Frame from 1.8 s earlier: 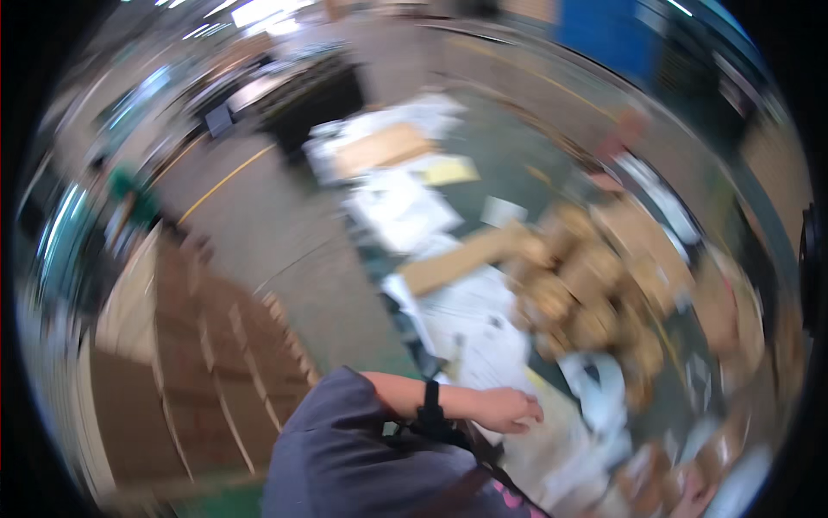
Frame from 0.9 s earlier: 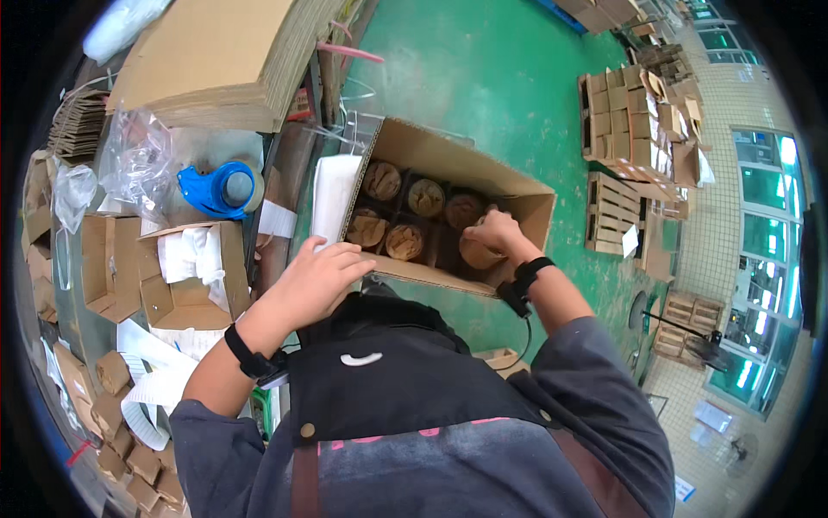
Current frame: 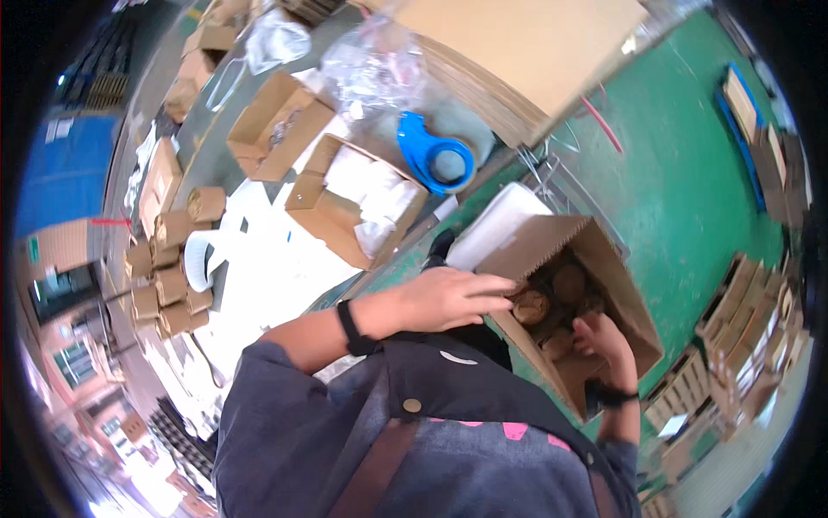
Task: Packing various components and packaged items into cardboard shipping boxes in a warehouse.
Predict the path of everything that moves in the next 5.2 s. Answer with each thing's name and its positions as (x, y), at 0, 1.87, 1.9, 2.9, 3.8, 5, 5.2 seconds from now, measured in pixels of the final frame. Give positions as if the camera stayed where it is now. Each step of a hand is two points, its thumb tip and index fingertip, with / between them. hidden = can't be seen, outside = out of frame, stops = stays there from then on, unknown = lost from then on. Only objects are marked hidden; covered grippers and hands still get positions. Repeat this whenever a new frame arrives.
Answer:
bunch of white packets: (365, 185) (275, 153) (281, 153) (579, 334) (588, 343) (560, 338) (553, 331)
left hand: (475, 310)/(481, 303) (235, 183)/(280, 133) (240, 178)/(289, 127) (542, 328)/(546, 319) (608, 321)/(585, 334) (577, 327)/(561, 337) (572, 320)/(556, 329)
right hand: (578, 333)/(583, 335) (320, 179)/(302, 88) (328, 180)/(311, 89) (603, 347)/(611, 350) (592, 339)/(595, 333) (598, 318)/(600, 316) (573, 316)/(584, 308)

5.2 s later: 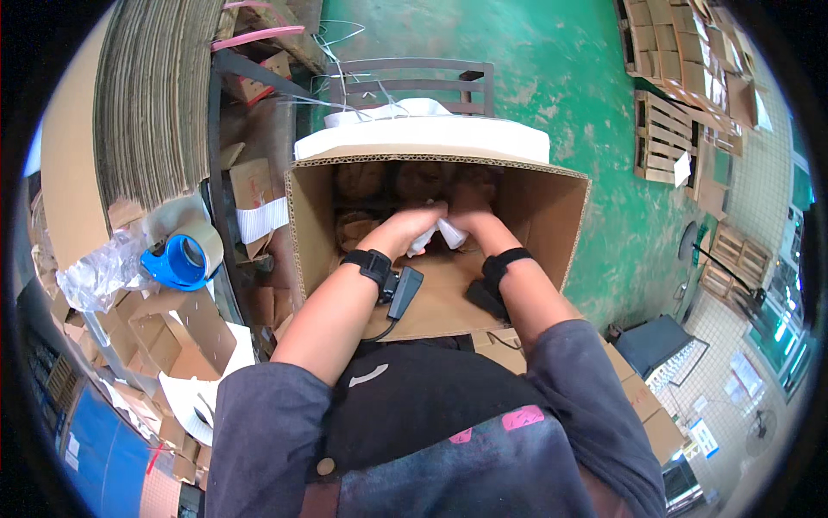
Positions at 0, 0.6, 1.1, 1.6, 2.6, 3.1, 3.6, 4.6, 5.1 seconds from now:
bunch of white packets: (440, 234) (443, 187) (404, 178) hidden hidden hidden hidden hidden hidden
small open cardboard box: (181, 337) (181, 337) (181, 337) (181, 337) (181, 337) (181, 337) (145, 331) (239, 309) (239, 309)
small white packet: hidden hidden hidden hidden hidden (223, 296) (146, 372) (513, 213) (490, 169)
small white packet: hidden hidden hidden hidden hidden hidden (175, 331) (237, 477) (381, 289)
left hand: (445, 207)/(442, 228) (391, 160)/(443, 160) (432, 199)/(409, 177) (440, 240)/(433, 235) (230, 316)/(206, 300) (227, 325)/(212, 310) (187, 335)/(175, 327) (281, 442)/(273, 411) (443, 261)/(440, 258)
right hand: (449, 195)/(457, 172) (428, 212)/(438, 175) (403, 175)/(417, 162) (395, 161)/(393, 140) (196, 313)/(188, 312) (214, 288)/(200, 285) (154, 374)/(121, 355) (517, 197)/(517, 188) (488, 225)/(482, 217)

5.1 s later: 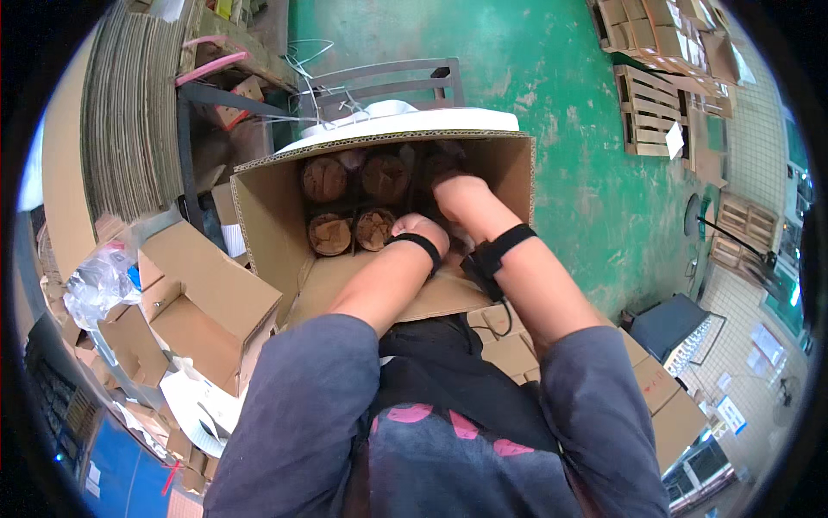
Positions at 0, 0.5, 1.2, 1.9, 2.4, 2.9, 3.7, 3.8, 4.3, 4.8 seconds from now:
small open cardboard box: (207, 304) (207, 304) (207, 304) (207, 304) (207, 304) (201, 408) outside outside hidden hidden
small white packet: (339, 283) (393, 241) (409, 194) (405, 216) (408, 214) hidden hidden hidden hidden hidden
left hand: (419, 257)/(417, 254) (412, 265)/(409, 263) (398, 161)/(424, 179) (392, 252)/(391, 243) (296, 436)/(279, 407) (265, 428)/(254, 408) (260, 479)/(252, 472) (272, 463)/(263, 451) (394, 421)/(396, 399) (595, 359)/(595, 345)
right hand: (452, 212)/(446, 205) (453, 209)/(453, 206) (409, 161)/(403, 174) (410, 220)/(409, 195) (403, 195)/(408, 190) (314, 365)/(286, 323) outside (219, 505)/(205, 494) (511, 420)/(519, 391) (659, 427)/(664, 415)

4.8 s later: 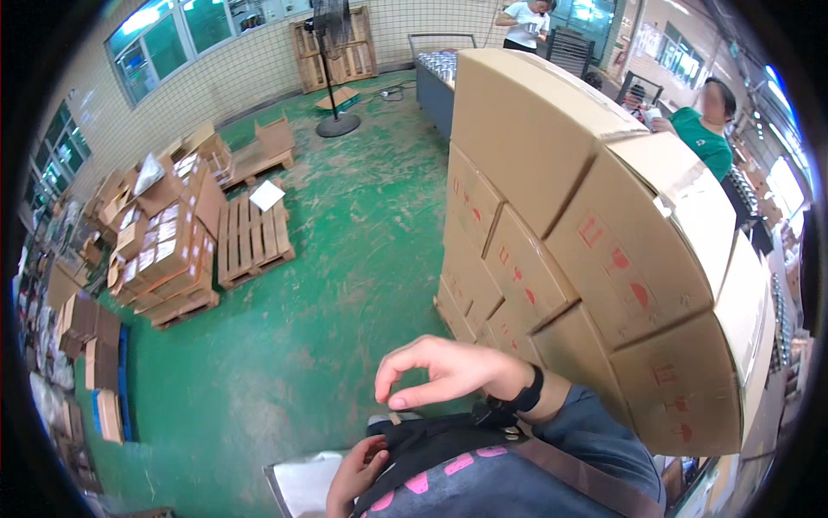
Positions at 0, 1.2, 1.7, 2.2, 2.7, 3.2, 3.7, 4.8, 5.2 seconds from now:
small cardboard box full of white packets: hidden hidden hidden hidden hidden hidden hidden (124, 472) (153, 426)
left hand: (384, 454)/(381, 439) (308, 498)/(315, 497) outside outside unknown
right hand: (392, 409)/(376, 396) (41, 342)/(45, 340) unknown

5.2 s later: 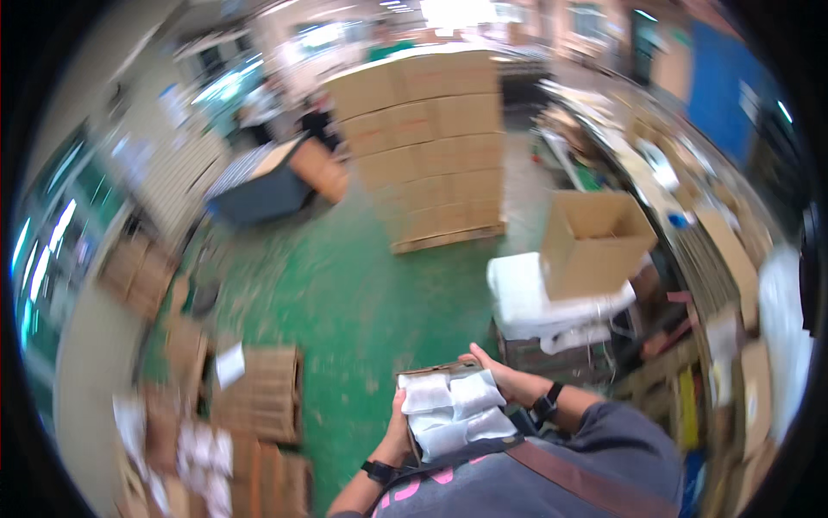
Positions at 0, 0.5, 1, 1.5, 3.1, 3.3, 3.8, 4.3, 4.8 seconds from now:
small cardboard box full of white packets: (453, 412) (451, 241) (499, 165) (598, 172) (668, 197) stops
small white packet: hidden hidden hidden hidden (695, 196) (663, 202) (598, 252) (584, 268) (595, 264)
left hand: (401, 386)/(431, 383) (429, 206)/(450, 223) (496, 140)/(507, 159) (609, 153)/(609, 170) (679, 197)/(684, 200) (668, 205)/(676, 208) (670, 204)/(680, 204) (599, 237)/(596, 241) (589, 240)/(587, 243)
right hand: (474, 345)/(455, 363) (485, 218)/(456, 235) (532, 167)/(515, 173) (621, 183)/(613, 181) (695, 194)/(698, 202) (669, 196)/(678, 213) (595, 240)/(595, 257) (585, 261)/(577, 273) (592, 261)/(590, 268)

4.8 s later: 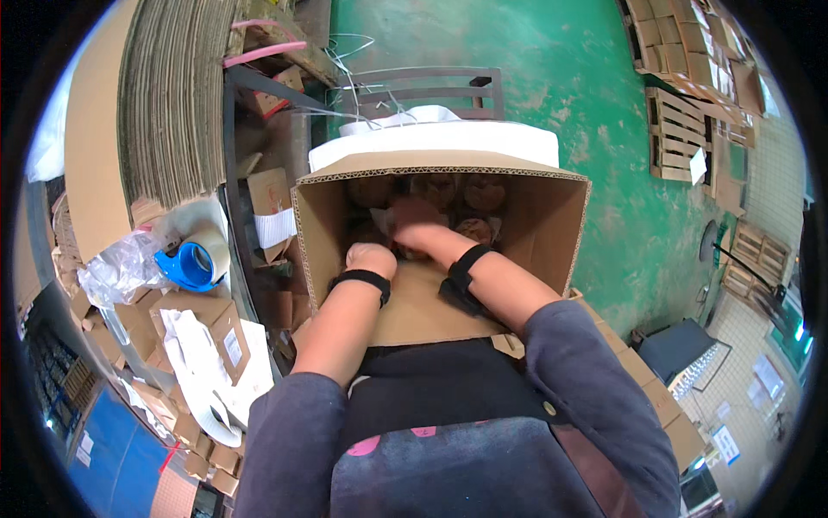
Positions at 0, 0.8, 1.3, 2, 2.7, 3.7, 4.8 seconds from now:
long white strip of labels: (207, 408) (207, 408) (198, 428) (227, 483) (285, 414) (296, 393) (301, 385)
left hand: (378, 275)/(378, 272) (258, 375)/(265, 371) (212, 429)/(214, 426) (237, 499)/(212, 478) (261, 460)/(264, 422) (323, 416)/(280, 397) (330, 404)/(314, 383)
right hand: (392, 226)/(395, 216) (396, 224)/(388, 207) (220, 434)/(217, 423) (236, 474)/(199, 459) (304, 345)/(297, 342) (332, 333)/(320, 314) (374, 232)/(366, 218)

